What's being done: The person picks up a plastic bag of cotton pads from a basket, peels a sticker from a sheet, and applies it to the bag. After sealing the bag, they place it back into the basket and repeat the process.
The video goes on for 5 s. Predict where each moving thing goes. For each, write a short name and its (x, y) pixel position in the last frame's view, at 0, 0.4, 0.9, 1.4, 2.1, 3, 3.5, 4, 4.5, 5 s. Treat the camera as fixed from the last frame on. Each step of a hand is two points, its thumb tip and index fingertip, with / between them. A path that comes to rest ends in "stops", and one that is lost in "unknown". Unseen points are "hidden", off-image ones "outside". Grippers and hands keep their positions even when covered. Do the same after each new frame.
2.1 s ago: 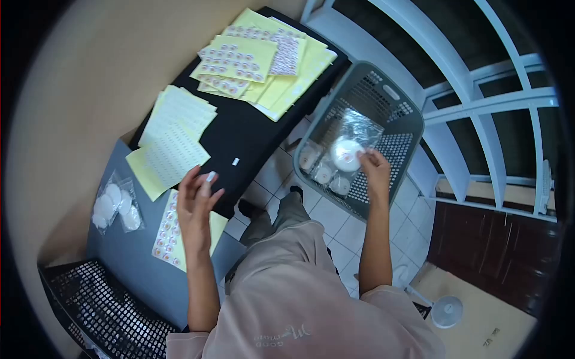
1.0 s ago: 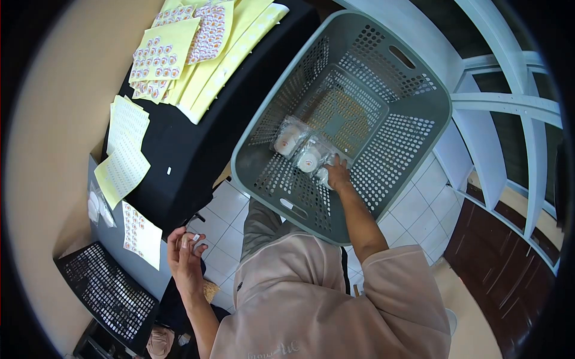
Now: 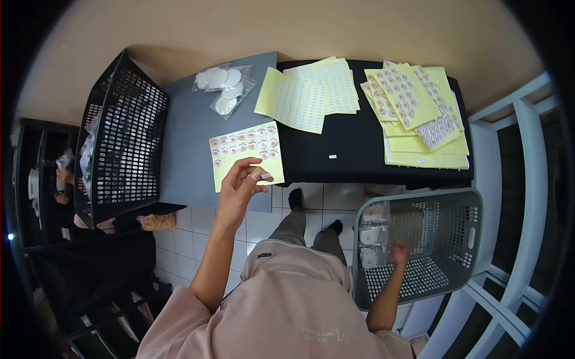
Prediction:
clear bag of cotton pads: (225, 78) (225, 78) (225, 78) (224, 81) (177, 99) (166, 114) (175, 116) (173, 120) (177, 111) (178, 113)
small white label: (266, 176) (211, 142) (183, 140) (176, 132) hidden hidden hidden hidden hidden hidden
left hand: (258, 173)/(260, 162) (203, 141)/(207, 132) (177, 141)/(180, 132) (171, 133)/(174, 126) (163, 102)/(175, 93) (154, 108)/(168, 98) (163, 107)/(181, 96) (176, 105)/(195, 115) (166, 102)/(183, 94) (164, 106)/(180, 97)
right hand: (390, 247)/(393, 242) (384, 163)/(388, 161) (227, 77)/(245, 65) (237, 78)/(255, 64) (177, 69)/(186, 57) (168, 97)/(171, 84) (165, 98)/(168, 88) (171, 108)/(158, 106) (179, 97)/(170, 80) (175, 106)/(174, 91)

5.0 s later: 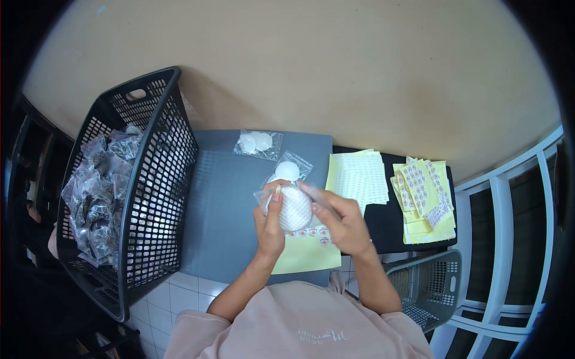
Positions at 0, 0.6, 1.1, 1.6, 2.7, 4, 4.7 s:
clear bag of cotton pads: (290, 207) (319, 207) (316, 219) (305, 210) (332, 240) (328, 204) (283, 220)
small white label: hidden hidden hidden hidden (339, 205) (325, 199) hidden
left hand: (274, 194)/(285, 184) (308, 199)/(302, 191) (318, 203)/(309, 202) (290, 184)/(290, 196) (323, 209)/(326, 223) (315, 197)/(325, 198) (254, 189)/(266, 200)
right hand: (313, 208)/(306, 187) (326, 204)/(325, 203) (320, 212)/(322, 212) (326, 229)/(331, 230) (348, 207)/(350, 202) (326, 204)/(335, 199) (350, 224)/(352, 220)

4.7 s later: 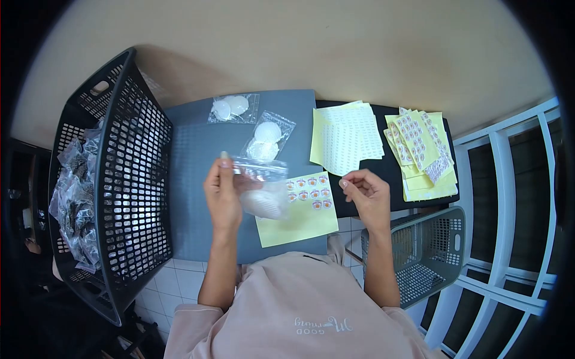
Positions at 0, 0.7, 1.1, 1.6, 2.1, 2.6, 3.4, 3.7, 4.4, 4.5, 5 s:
clear bag of cotton pads: (261, 188) (291, 220) (293, 224) (296, 227) (302, 214) (298, 176) (309, 168) (309, 168) (299, 155) stops
small white label: hidden hidden hidden hidden hidden (270, 159) (292, 134) (293, 135) (269, 131) (268, 130) (263, 136)
round logo sticker: hidden hidden hidden hidden (360, 183) (346, 144) (317, 191) (313, 191) (305, 175) (304, 173) (307, 177)
left hand: (223, 158)/(239, 168) (282, 183)/(294, 196) (289, 184)/(303, 193) (293, 187)/(305, 195) (287, 179)/(302, 188) (252, 146)/(282, 145) (296, 163)/(311, 164) (297, 162)/(311, 163) (282, 155)/(297, 149) (282, 153)/(299, 148) (279, 158)/(294, 148)
right hand: (342, 185)/(343, 180) (325, 207)/(327, 199) (325, 205)/(327, 201) (329, 212)/(330, 211) (361, 203)/(364, 189) (323, 186)/(347, 151) (325, 185)/(326, 181) (320, 187)/(322, 183) (330, 170)/(338, 163) (320, 179)/(326, 172) (309, 180)/(312, 180)

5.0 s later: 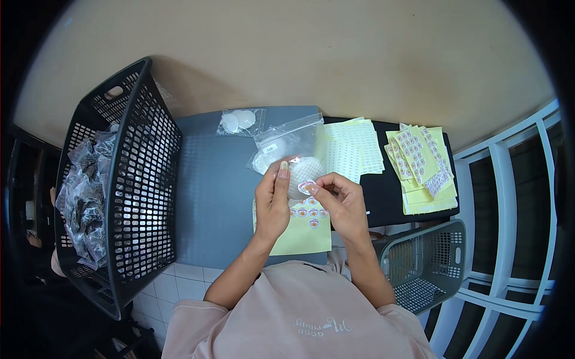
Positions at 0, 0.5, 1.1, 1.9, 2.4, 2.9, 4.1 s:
clear bag of cotton pads: (299, 162) (299, 161) (296, 164) (312, 169) (335, 192) (384, 228) (388, 266)
small white label: (269, 148) (268, 150) (261, 152) (281, 148) (307, 162) (369, 204) hidden
round logo sticker: (307, 187) (308, 186) (301, 184) (314, 186) (329, 206) (372, 242) (380, 269)
left hand: (283, 169)/(297, 160) (282, 168)/(296, 160) (275, 172)/(290, 164) (294, 168)/(307, 165) (312, 182)/(327, 184) (369, 219)/(374, 220) (383, 277)/(382, 270)
right hand: (310, 190)/(312, 189) (309, 186)/(313, 188) (304, 181)/(323, 172) (312, 179)/(318, 173) (328, 211)/(335, 194) (374, 246)/(374, 231) (384, 270)/(385, 269)

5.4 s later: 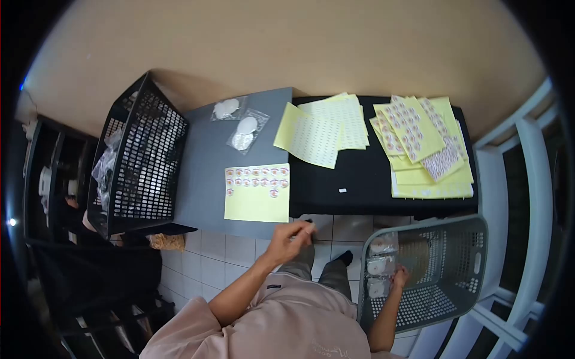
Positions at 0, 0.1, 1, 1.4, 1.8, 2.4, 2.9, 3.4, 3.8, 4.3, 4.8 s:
clear bag of cotton pads: (246, 131) (246, 131) (254, 146) (239, 137) (239, 138) (230, 146) (238, 146) (247, 174) (267, 179) stops
round logo sticker: (274, 193) (274, 193) (274, 193) (274, 193) (274, 193) (274, 193) (274, 193) (274, 193) (274, 193) (275, 193) (267, 213)
left hand: (310, 228)/(314, 231) (276, 204)/(280, 210) (234, 167)/(212, 131) (189, 136)/(199, 129) (188, 129)/(199, 128) (186, 141)/(199, 137) (201, 144)/(211, 138) (225, 156)/(227, 162) (247, 162)/(252, 164) stops
right hand: (398, 263)/(396, 265) (408, 262)/(404, 266) (237, 125)/(242, 119) (210, 113)/(214, 112) (212, 119)/(215, 116) (206, 134)/(205, 125) (222, 123)/(221, 121) (258, 156)/(259, 151) (273, 190)/(274, 185) (271, 191)/(273, 190) (268, 209)/(269, 206)

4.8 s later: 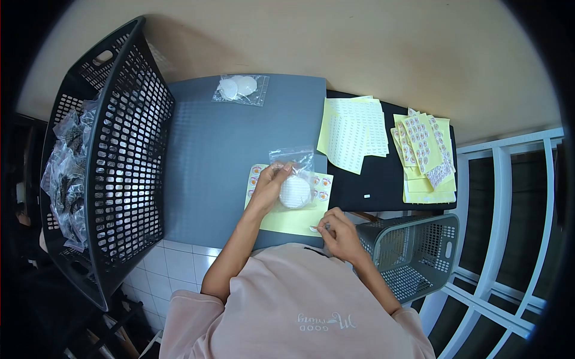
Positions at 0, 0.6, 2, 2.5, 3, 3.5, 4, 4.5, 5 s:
clear bag of cotton pads: (293, 181) (301, 174) (302, 163) (303, 169) (304, 172) (292, 172) (264, 160) (268, 167) (276, 171)
round logo sticker: (314, 229) (307, 200) (306, 186) (307, 191) (307, 190) (296, 192) (267, 177) (270, 183) (278, 185)
left hand: (288, 165)/(294, 170) (300, 157)/(301, 160) (292, 151)/(293, 149) (292, 152)/(294, 153) (295, 158)/(296, 157) (281, 161)/(285, 160) (242, 144)/(249, 146) (245, 148)/(259, 152) (259, 151)/(269, 156)
right hand: (323, 227)/(324, 225) (314, 198)/(318, 193) (303, 184)/(314, 167) (306, 194)/(314, 169) (307, 180)/(314, 176) (291, 190)/(300, 179) (336, 138)/(337, 144) (320, 126)/(328, 128) (318, 125)/(325, 125)

